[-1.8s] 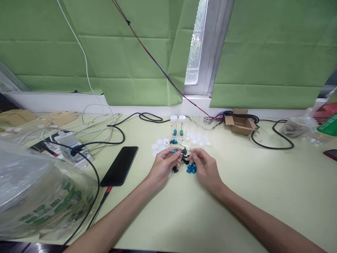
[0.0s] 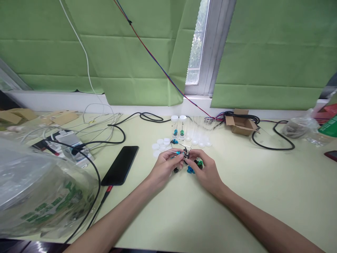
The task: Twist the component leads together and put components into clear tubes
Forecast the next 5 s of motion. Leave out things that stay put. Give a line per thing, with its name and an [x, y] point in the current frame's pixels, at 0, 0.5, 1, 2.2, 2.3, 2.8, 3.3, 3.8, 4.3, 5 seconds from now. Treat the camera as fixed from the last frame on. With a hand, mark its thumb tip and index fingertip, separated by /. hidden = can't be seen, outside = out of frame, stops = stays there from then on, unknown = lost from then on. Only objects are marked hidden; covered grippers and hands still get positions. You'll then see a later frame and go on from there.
left hand: [184, 155]/[185, 153] [185, 156]/[186, 154] [186, 156]/[186, 155] [185, 155]/[186, 154] [184, 155]/[185, 153] [185, 155]/[186, 154] [180, 148]/[187, 155] stops
right hand: [189, 160]/[189, 155] [189, 158]/[188, 159] [190, 157]/[188, 160] [189, 158]/[188, 157] [189, 160]/[189, 155] [189, 159]/[188, 157] [189, 158]/[188, 162] [188, 159]/[188, 154] [189, 159]/[187, 158] [189, 159]/[188, 155]

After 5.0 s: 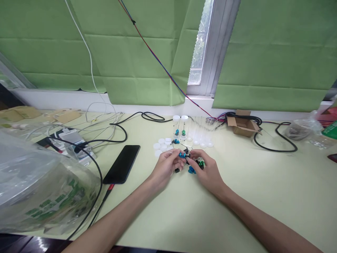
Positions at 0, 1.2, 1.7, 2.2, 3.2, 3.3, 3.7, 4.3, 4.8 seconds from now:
right hand: [190, 159]/[189, 155] [190, 159]/[189, 155] [190, 158]/[189, 160] [189, 160]/[189, 156] [191, 157]/[189, 159] [190, 159]/[189, 155] [189, 160]/[188, 157] [190, 157]/[189, 164] [190, 159]/[189, 157]

